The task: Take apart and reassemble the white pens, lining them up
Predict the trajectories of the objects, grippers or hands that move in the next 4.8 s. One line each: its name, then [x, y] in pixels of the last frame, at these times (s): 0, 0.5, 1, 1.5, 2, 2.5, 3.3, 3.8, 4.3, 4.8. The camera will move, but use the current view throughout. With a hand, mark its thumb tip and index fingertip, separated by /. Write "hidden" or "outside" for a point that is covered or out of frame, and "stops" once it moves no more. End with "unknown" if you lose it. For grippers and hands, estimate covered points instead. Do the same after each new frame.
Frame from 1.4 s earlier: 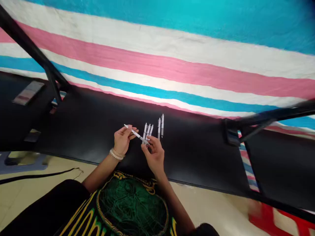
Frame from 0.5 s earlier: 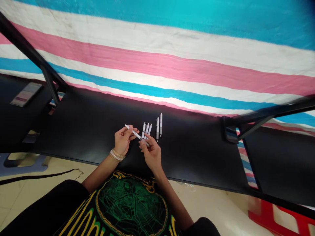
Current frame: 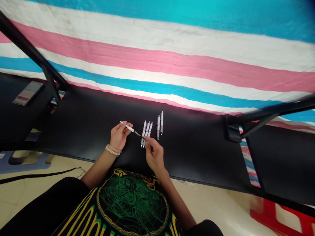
white click pen: [134, 131] [138, 133] [139, 133] [137, 133] [137, 134] [128, 137] [139, 136] [155, 128] stops
left hand: [126, 122]/[126, 122] [133, 125]/[133, 125] [132, 125]/[133, 125] [132, 125]/[132, 125] [133, 125]/[133, 126] [121, 120]/[124, 130] [133, 119]/[135, 129] [145, 128]/[147, 126] [142, 134]/[143, 124] [141, 134]/[139, 131]
right hand: [147, 142]/[143, 137] [147, 139]/[147, 133] [145, 139]/[145, 136] [144, 140]/[148, 135] [146, 140]/[147, 137] [147, 143]/[149, 138] [143, 147]/[143, 142] [154, 135]/[154, 134] [155, 135]/[155, 133] [144, 143]/[140, 140]

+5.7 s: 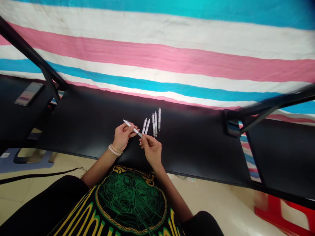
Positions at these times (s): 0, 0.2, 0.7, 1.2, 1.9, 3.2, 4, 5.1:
white click pen: [135, 130] [135, 130] [135, 129] [134, 129] [137, 134] [137, 133] [131, 136] [167, 123]
left hand: [134, 125]/[133, 125] [134, 125]/[133, 125] [134, 124]/[133, 124] [132, 124]/[131, 123] [135, 129]/[135, 129] [139, 130]/[139, 129] [126, 120]/[125, 132] [149, 134]/[152, 128]
right hand: [143, 138]/[141, 134] [143, 138]/[141, 134] [142, 136]/[143, 131] [143, 137]/[139, 133] [144, 141]/[144, 132] [143, 142]/[141, 138] [138, 146]/[139, 139] [164, 131]/[169, 127]

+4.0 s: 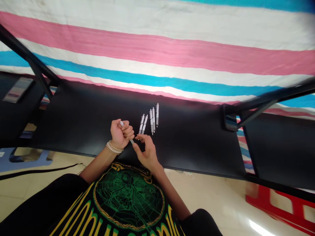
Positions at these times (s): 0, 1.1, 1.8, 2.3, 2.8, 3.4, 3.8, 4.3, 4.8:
white click pen: [127, 134] [165, 119] stops
white click pen: [141, 125] [141, 125] [130, 127] [128, 127] [128, 129] [127, 131] [129, 128] [130, 128] [131, 126]
white click pen: [144, 126] [144, 125] [132, 127] [130, 128] [129, 129] [134, 131] stops
small black clip: hidden hidden hidden hidden [193, 136] [189, 145] stops
left hand: [122, 117]/[122, 129] [146, 131]/[149, 124] [133, 133]/[135, 128] [132, 134]/[133, 129] [130, 129]/[128, 120] [127, 126]/[127, 122] [126, 121]/[127, 119] [124, 118]/[126, 117] [122, 117]/[124, 117]
right hand: [135, 144]/[137, 136] [162, 127]/[166, 123] unknown

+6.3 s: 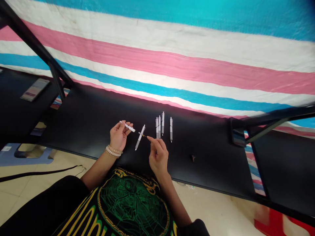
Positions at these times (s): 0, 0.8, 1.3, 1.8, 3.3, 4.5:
white click pen: [133, 130] [139, 135] [138, 135] [139, 136] [150, 134] [173, 130]
white click pen: [140, 137] [140, 137] [140, 137] [140, 137] [139, 139] [131, 142]
left hand: [125, 121]/[125, 122] [132, 126]/[132, 126] [132, 125]/[132, 125] [133, 125]/[134, 124] [140, 127]/[146, 128] [135, 137]/[136, 129]
right hand: [152, 143]/[147, 136] [147, 142]/[146, 136] [148, 142]/[150, 136] [147, 143]/[148, 137] [151, 144]/[153, 137] [174, 140]/[174, 136]

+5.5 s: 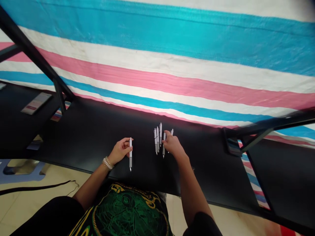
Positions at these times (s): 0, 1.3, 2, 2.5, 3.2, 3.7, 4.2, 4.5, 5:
white click pen: [130, 154] [135, 148] [138, 147] [137, 147] [138, 146] [136, 143] [136, 145] stops
left hand: [134, 147]/[134, 139] [134, 143]/[133, 137] [131, 139]/[133, 138] stops
right hand: [164, 140]/[164, 131] [138, 155]/[134, 154] [142, 153]/[143, 146] [142, 154]/[142, 151] [142, 151]/[142, 145] [151, 154]/[146, 148] [147, 154]/[142, 148] [146, 152]/[143, 145] [144, 150]/[147, 144]

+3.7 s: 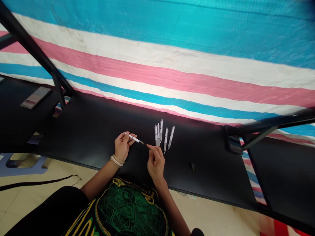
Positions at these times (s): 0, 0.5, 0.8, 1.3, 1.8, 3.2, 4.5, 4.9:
white click pen: [136, 140] [137, 141] [138, 142] [138, 143] [138, 142] [127, 148] [151, 139] [152, 140]
left hand: [129, 133]/[130, 133] [129, 134]/[131, 134] [131, 134]/[132, 134] [130, 134]/[132, 134] [131, 134]/[132, 134] [123, 131]/[127, 132] [146, 147]/[149, 142] [149, 144]/[154, 135]
right hand: [152, 150]/[147, 145] [147, 150]/[143, 144] [146, 149]/[144, 142] [145, 147]/[148, 141] [147, 148]/[149, 143] [139, 158]/[140, 151] [175, 152]/[174, 146] [170, 149]/[167, 137]

